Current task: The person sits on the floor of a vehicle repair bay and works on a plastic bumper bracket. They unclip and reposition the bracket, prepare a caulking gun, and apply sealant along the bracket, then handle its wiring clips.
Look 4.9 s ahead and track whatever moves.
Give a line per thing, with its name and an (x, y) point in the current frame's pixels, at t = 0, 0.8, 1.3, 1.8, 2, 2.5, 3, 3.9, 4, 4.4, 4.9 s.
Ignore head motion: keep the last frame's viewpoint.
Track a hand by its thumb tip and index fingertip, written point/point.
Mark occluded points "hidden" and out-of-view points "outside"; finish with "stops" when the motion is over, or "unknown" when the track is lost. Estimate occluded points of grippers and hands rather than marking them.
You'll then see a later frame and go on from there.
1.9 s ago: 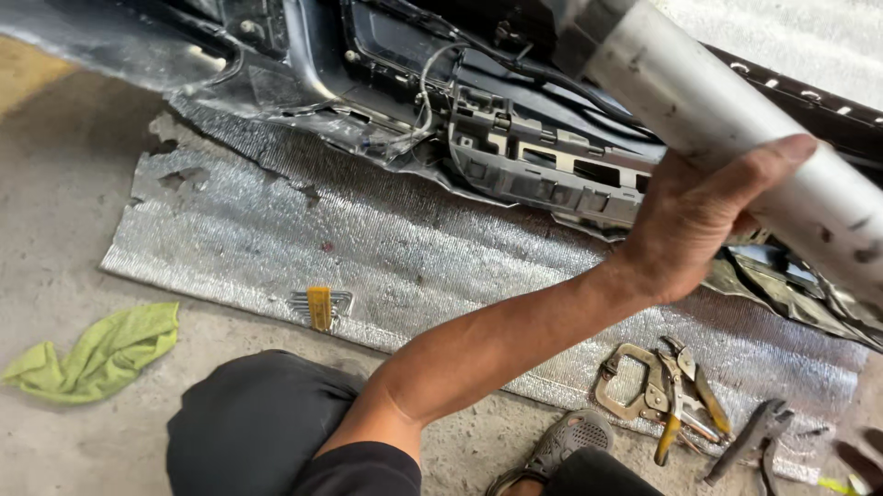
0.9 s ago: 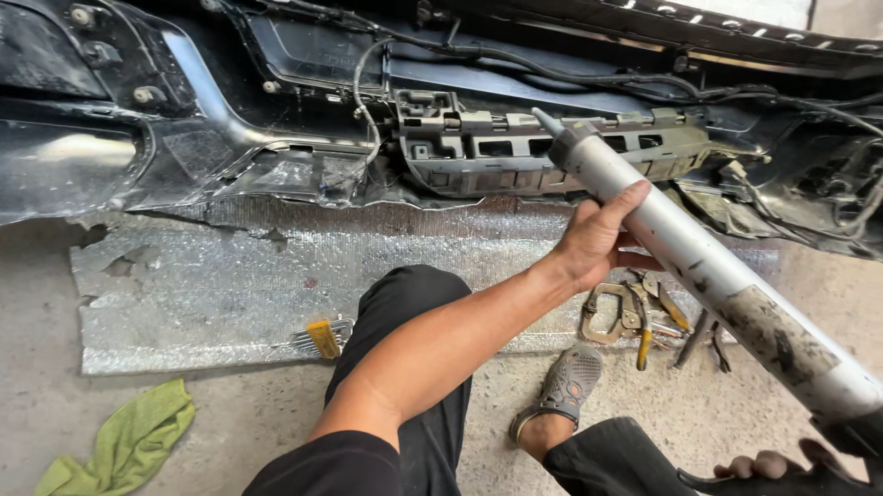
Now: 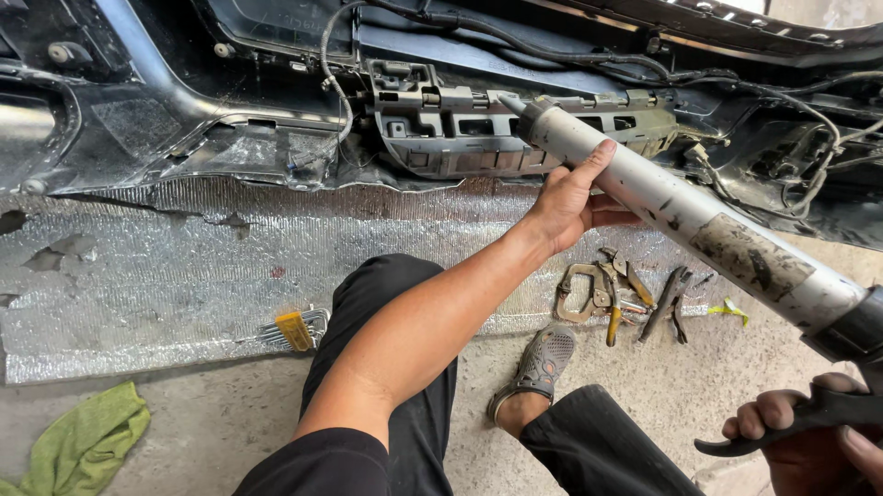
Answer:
silver caulking gun: (697, 220) (700, 219) (706, 220) (710, 226) (710, 224) (710, 222) (712, 223) (717, 228) (717, 228) (715, 230) (731, 233)
left hand: (604, 144)/(624, 166) (604, 146)/(622, 164) (613, 150)/(629, 168) (618, 152)/(631, 170) (618, 152)/(632, 168) (620, 152)/(632, 167) (623, 151)/(635, 168) (629, 154)/(641, 172) (628, 155)/(642, 172) (629, 157)/(640, 174) (639, 149)/(649, 162)
right hand: (851, 429)/(826, 390) (876, 418)/(832, 389) (876, 429)/(843, 385) outside/(842, 398) (882, 414)/(846, 390) outside/(845, 391) outside/(848, 406) outside/(848, 412) outside/(846, 408) outside/(838, 411) (877, 445)/(832, 402)

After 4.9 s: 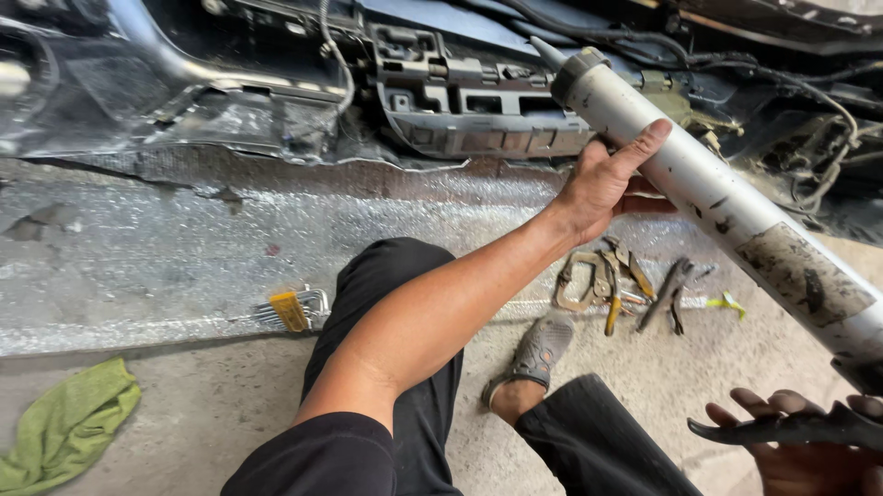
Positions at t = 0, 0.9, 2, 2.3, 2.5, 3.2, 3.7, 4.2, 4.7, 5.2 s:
silver caulking gun: (745, 225) (657, 90) (673, 88) (676, 92) (679, 94) (678, 107) (787, 224) (793, 244) (792, 215) (787, 211)
left hand: (656, 132)/(664, 147) (529, 40)/(562, 60) (543, 44)/(569, 59) (546, 46)/(566, 57) (549, 48)/(574, 62) (555, 54)/(583, 71) (680, 138)/(690, 145) (735, 186)/(727, 189) (746, 187)/(740, 184) (737, 181)/(727, 181)
right hand: (876, 443)/(833, 399) (863, 251)/(834, 280) (860, 272)/(865, 297) (852, 276)/(863, 303) (844, 281)/(866, 305) (857, 303)/(827, 312) outside/(858, 416) outside outside/(882, 408) outside/(880, 406)

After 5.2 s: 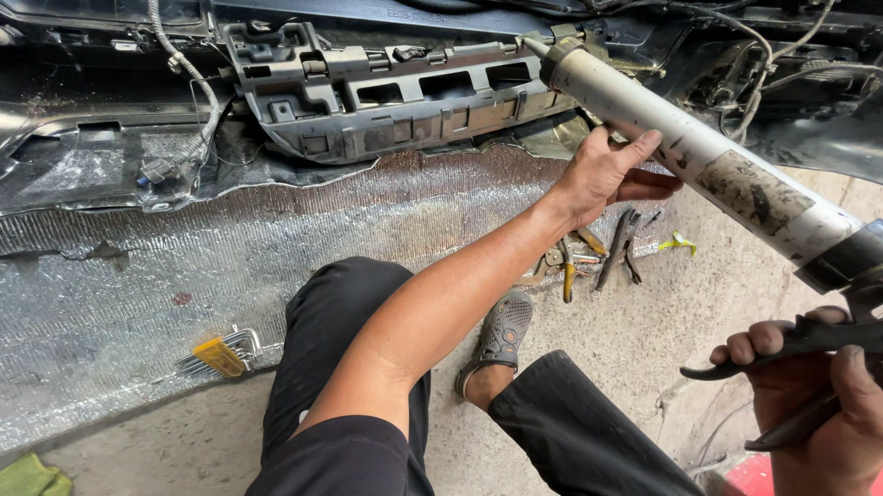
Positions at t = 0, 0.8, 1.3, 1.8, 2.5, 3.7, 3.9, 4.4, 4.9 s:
silver caulking gun: (705, 157) (710, 155) (707, 150) (710, 150) (705, 153) (755, 133) (746, 125) (737, 120) (740, 117)
left hand: (653, 133)/(647, 132) (660, 133)/(652, 130) (673, 142)/(654, 130) (684, 153)/(660, 137) (686, 161)/(661, 141) (754, 192)/(741, 147) (748, 183)/(747, 137) (742, 182)/(739, 132) (748, 183)/(749, 137)
right hand: (856, 349)/(812, 340) (873, 350)/(820, 337) (860, 338)/(811, 330) (859, 340)/(813, 333) (839, 339)/(798, 330) (825, 299)/(827, 268) (820, 284)/(819, 254) (822, 279)/(810, 260) (845, 275)/(811, 266)

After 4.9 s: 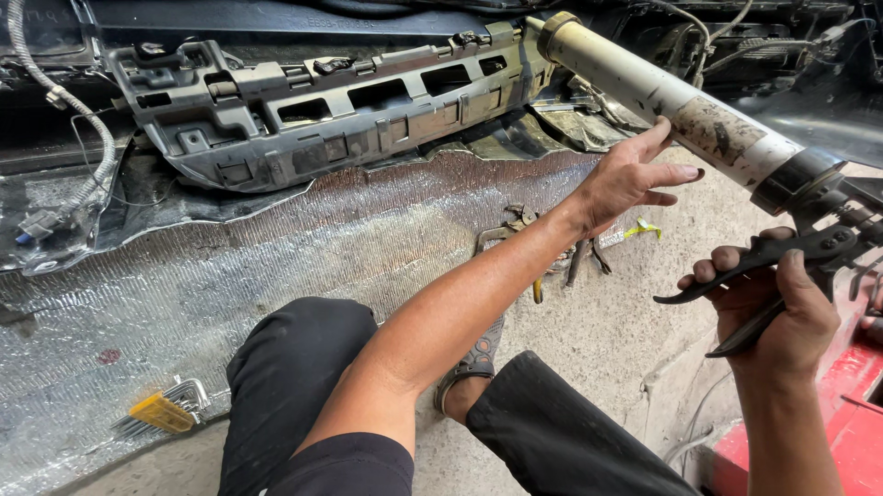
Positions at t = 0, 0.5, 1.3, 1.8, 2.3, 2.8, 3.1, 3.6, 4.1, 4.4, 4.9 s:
silver caulking gun: (679, 105) (681, 103) (681, 100) (685, 102) (684, 100) (682, 99) (680, 102) (681, 111) (709, 196) (665, 238) (636, 242)
left hand: (693, 171)/(691, 123) (693, 169)/(678, 117) (692, 167)/(676, 114) (694, 171)/(675, 111) (692, 170)/(677, 109) (690, 171)/(676, 109) (687, 171)/(673, 112) (687, 182)/(677, 124) (686, 208)/(678, 189) (664, 228)/(656, 241) (633, 229)/(630, 245)
right hand: (795, 256)/(762, 249) (797, 255)/(766, 251) (791, 247)/(762, 247) (792, 248)/(764, 248) (789, 248)/(762, 246) (787, 246)/(758, 246) (779, 245)/(751, 248) (780, 263)/(755, 248) (793, 375)/(771, 335) (721, 411)/(706, 369) (694, 397)/(674, 370)

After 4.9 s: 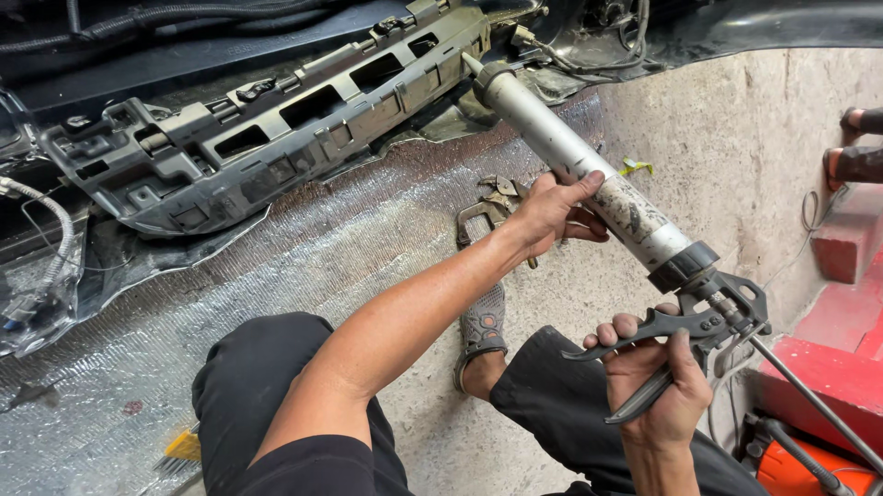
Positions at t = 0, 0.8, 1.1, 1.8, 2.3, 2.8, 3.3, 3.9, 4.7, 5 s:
silver caulking gun: (602, 187) (609, 192) (607, 193) (601, 204) (602, 202) (611, 201) (613, 259) (571, 246) stops
left hand: (597, 175)/(602, 191) (607, 179)/(610, 190) (606, 180)/(610, 194) (603, 188)/(605, 203) (601, 187)/(604, 202) (608, 188)/(616, 203) (603, 235)/(608, 251) (558, 224)/(569, 236) stops
right hand: (685, 330)/(660, 307) (691, 337)/(665, 325) (687, 340)/(662, 329) (675, 343)/(651, 328) (681, 345)/(657, 331) (686, 362)/(670, 314) (701, 457)/(684, 387) (673, 411)/(641, 389) stops

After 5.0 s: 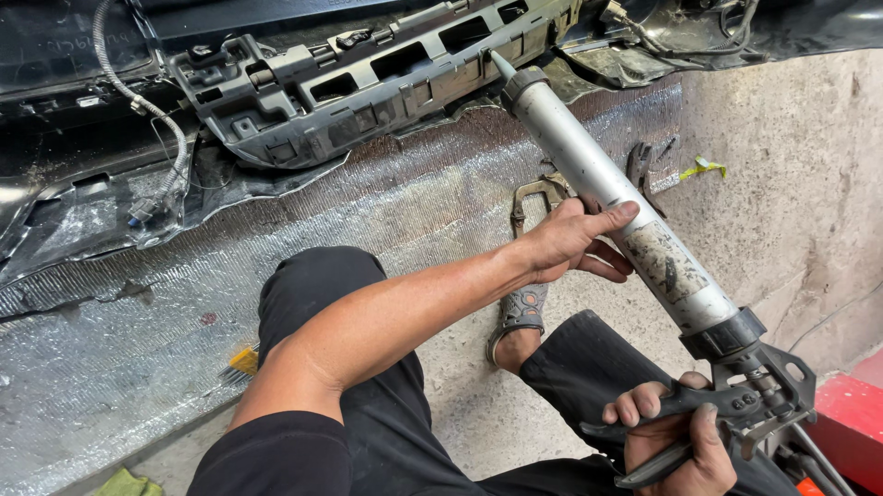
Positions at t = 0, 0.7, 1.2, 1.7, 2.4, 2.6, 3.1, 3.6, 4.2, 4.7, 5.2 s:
silver caulking gun: (639, 227) (635, 239) (633, 240) (640, 258) (611, 271) (601, 262) (602, 263) (603, 266) (593, 275) (595, 279) (606, 284)
left hand: (630, 208)/(635, 222) (622, 215)/(625, 228) (622, 218)/(627, 232) (629, 236)/(633, 248) (598, 257)/(605, 262) (587, 248)/(590, 247) (587, 253)/(594, 255) (591, 256)/(596, 257) (583, 262)/(588, 267) (582, 267)/(585, 271) (591, 273)/(595, 276)
right hand: (715, 406)/(684, 386) (703, 407)/(672, 385) (705, 414)/(674, 391) (705, 444)/(690, 400) (702, 441)/(671, 407) (703, 449)/(686, 409) (713, 449)/(687, 422) (709, 443)/(681, 421) (691, 446)/(668, 423) (697, 449)/(672, 424) (708, 456)/(682, 424)

